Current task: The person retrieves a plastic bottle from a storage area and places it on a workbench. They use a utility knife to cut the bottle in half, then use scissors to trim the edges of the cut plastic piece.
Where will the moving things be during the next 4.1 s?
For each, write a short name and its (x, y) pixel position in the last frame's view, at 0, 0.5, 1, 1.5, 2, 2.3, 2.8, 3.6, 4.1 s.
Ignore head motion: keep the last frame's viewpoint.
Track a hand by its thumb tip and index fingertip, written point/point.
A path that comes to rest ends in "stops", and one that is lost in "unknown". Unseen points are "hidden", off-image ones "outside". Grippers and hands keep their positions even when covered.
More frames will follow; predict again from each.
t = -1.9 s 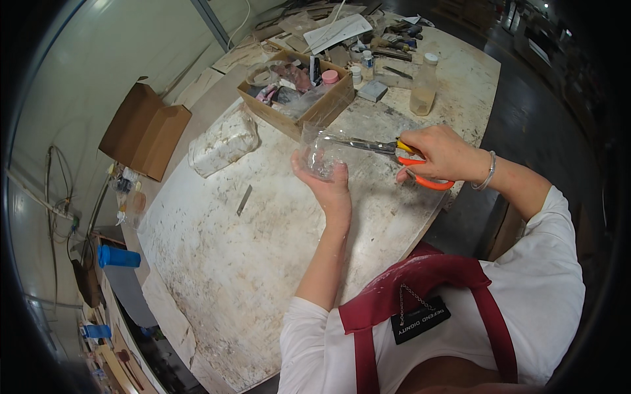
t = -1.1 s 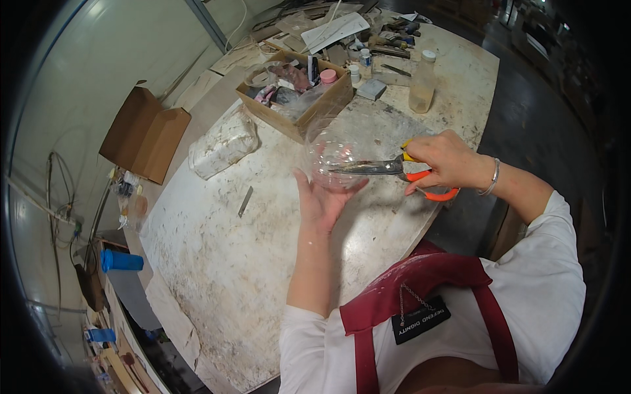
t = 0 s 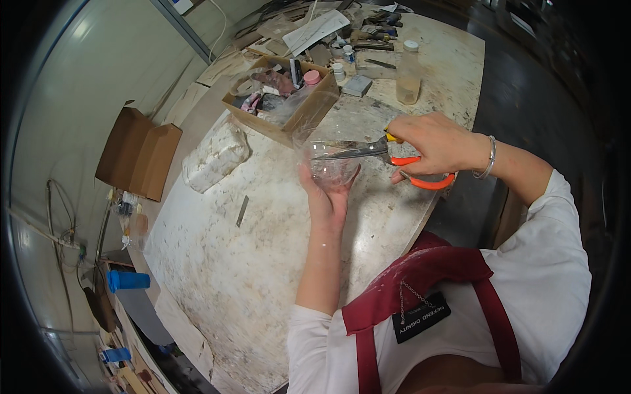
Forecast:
clear plastic bottle bottom: (333, 165) (338, 165) (338, 163) (338, 163) (337, 159) (338, 158) (325, 157) (323, 157) (326, 162)
left hand: (295, 165)/(311, 145) (301, 161)/(321, 144) (301, 160)/(319, 147) (301, 159)/(319, 148) (300, 158)/(320, 144) (299, 157)/(318, 143) (317, 156)/(297, 148) (335, 158)/(297, 150) (344, 165)/(299, 157)
right hand: (396, 179)/(409, 141) (402, 176)/(417, 140) (399, 176)/(419, 142) (397, 176)/(414, 145) (396, 174)/(418, 145) (399, 174)/(422, 146) (388, 170)/(410, 143) (384, 172)/(408, 146) (376, 174)/(399, 153)

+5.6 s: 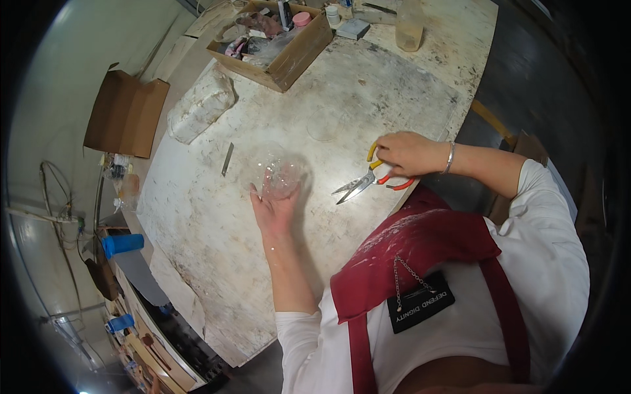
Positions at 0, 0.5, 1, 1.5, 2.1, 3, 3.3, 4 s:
clear plastic bottle bottom: (276, 174) (284, 186) stops
gray utility knife blade: (227, 160) (227, 160) (227, 160) (227, 160) (227, 160) (244, 183) (273, 185) (271, 184)
clear plastic strip: hidden (317, 131) (327, 139) (364, 113) (394, 124) (387, 126) (381, 130) (390, 138)
left hand: (251, 180)/(269, 164) (232, 236)/(226, 229) (299, 199)/(263, 182) (225, 174)/(220, 171) (225, 173)/(222, 174) (225, 194)/(226, 196) (259, 190)/(254, 194) (252, 185)/(251, 188)
right hand: (390, 169)/(385, 157) (323, 131)/(319, 128) (340, 139)/(337, 137) (366, 123)/(369, 120) (395, 137)/(398, 137) (390, 137)/(394, 138) (388, 145)/(393, 145) (402, 151)/(403, 150)

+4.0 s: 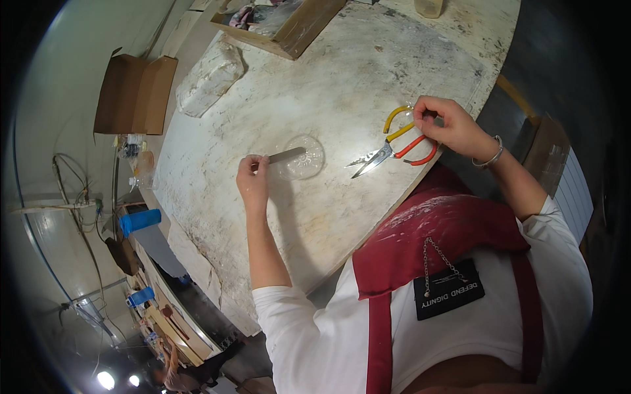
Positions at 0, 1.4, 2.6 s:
gray utility knife blade: (284, 156) (265, 125) (265, 125)
left hand: (264, 157)/(264, 160) (319, 224)/(303, 220) (436, 123)/(430, 114)
right hand: (421, 126)/(423, 125) (483, 99)/(482, 99) (440, 144)/(414, 118)

